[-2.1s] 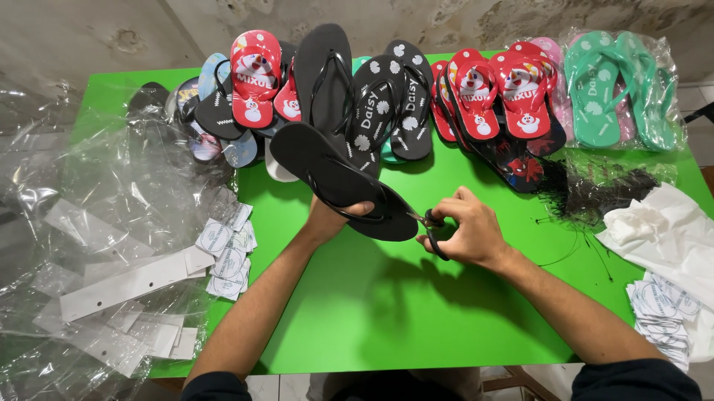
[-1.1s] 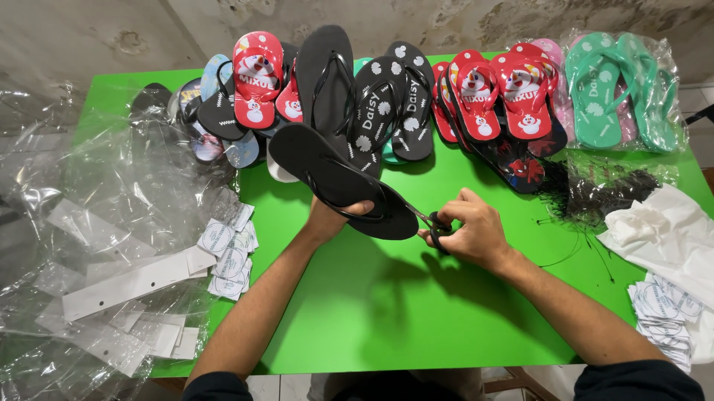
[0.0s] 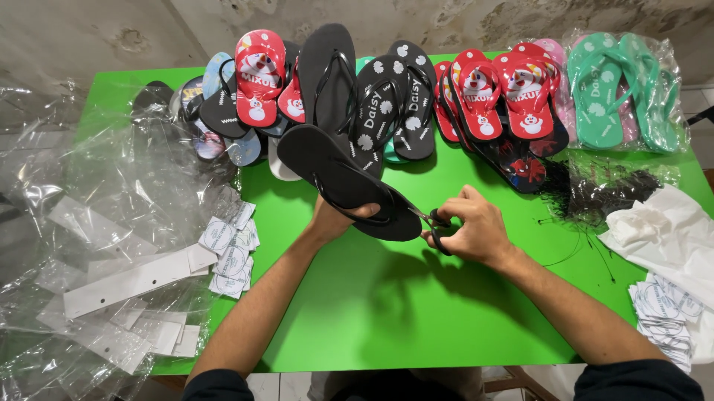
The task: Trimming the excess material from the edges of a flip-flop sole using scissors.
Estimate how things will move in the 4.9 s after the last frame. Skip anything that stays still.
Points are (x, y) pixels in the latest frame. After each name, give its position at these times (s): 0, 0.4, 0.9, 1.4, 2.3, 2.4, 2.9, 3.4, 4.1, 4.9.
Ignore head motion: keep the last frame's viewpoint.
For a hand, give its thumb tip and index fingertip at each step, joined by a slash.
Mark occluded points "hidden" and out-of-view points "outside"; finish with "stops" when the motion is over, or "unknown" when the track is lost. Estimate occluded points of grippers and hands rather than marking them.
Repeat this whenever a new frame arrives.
right hand: (427, 235)/(440, 225) (425, 233)/(438, 225) (428, 228)/(442, 223) (428, 227)/(442, 223) (433, 222)/(446, 223) (429, 226)/(443, 224) (428, 228)/(444, 223) (426, 230)/(441, 224) (428, 227)/(440, 220) (439, 222)/(443, 216)

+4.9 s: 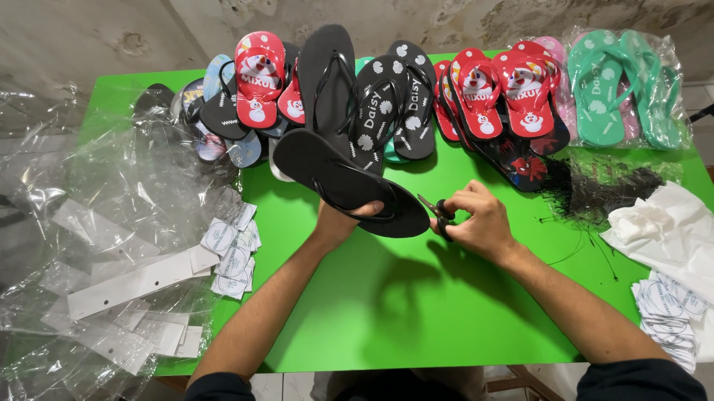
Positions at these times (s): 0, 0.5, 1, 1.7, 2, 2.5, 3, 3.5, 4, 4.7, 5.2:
left hand: (381, 208)/(368, 189) (382, 207)/(366, 185) (379, 205)/(365, 183) (379, 206)/(364, 184) (378, 203)/(362, 175) (375, 199)/(359, 170) (377, 204)/(363, 177) (378, 203)/(364, 183) stops
right hand: (440, 221)/(443, 216) (434, 219)/(444, 210) (439, 221)/(450, 216) (432, 226)/(452, 222) (430, 224)/(456, 224) (432, 222)/(452, 223) stops

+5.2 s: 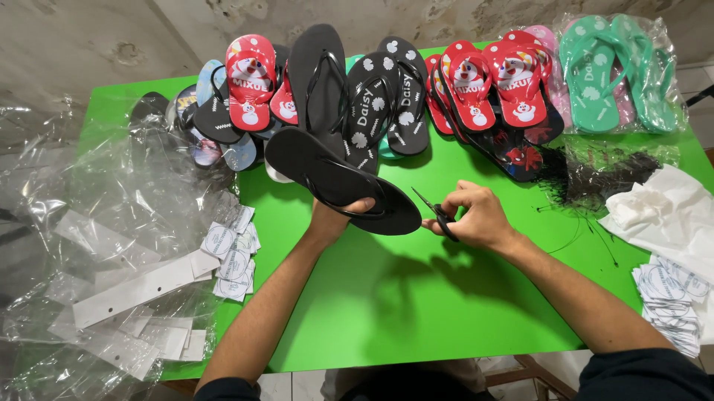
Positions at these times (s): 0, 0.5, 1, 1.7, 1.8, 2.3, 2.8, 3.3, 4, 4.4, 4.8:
left hand: (374, 204)/(359, 182) (375, 204)/(360, 184) (376, 204)/(360, 183) (377, 204)/(358, 183) (379, 207)/(361, 189) (377, 205)/(362, 188) (382, 209)/(367, 197) stops

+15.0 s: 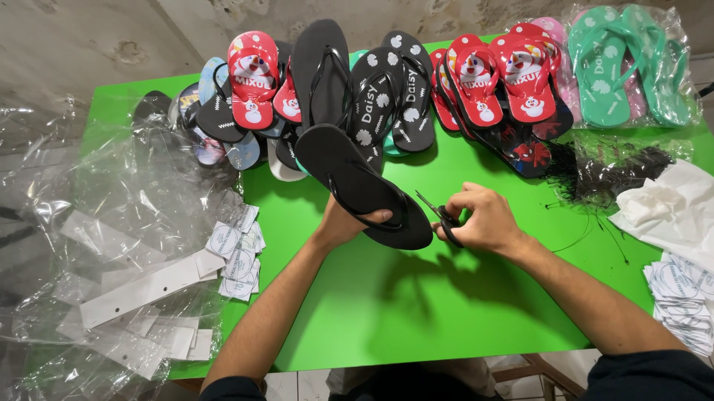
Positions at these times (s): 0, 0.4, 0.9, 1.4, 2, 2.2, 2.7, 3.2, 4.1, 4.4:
black-handled scissors: (441, 216) (441, 221) (452, 198) (449, 205) (450, 205) (450, 204) (451, 195) (449, 195) (438, 224) (438, 224)
right hand: (437, 227)/(455, 223) (436, 235)/(451, 226) (435, 219)/(447, 214) (435, 218)/(452, 210) (434, 219)/(456, 208) (433, 220)/(457, 196) (433, 217)/(440, 193) (436, 209)/(443, 191) (426, 244)/(435, 219) (426, 239)/(433, 218)

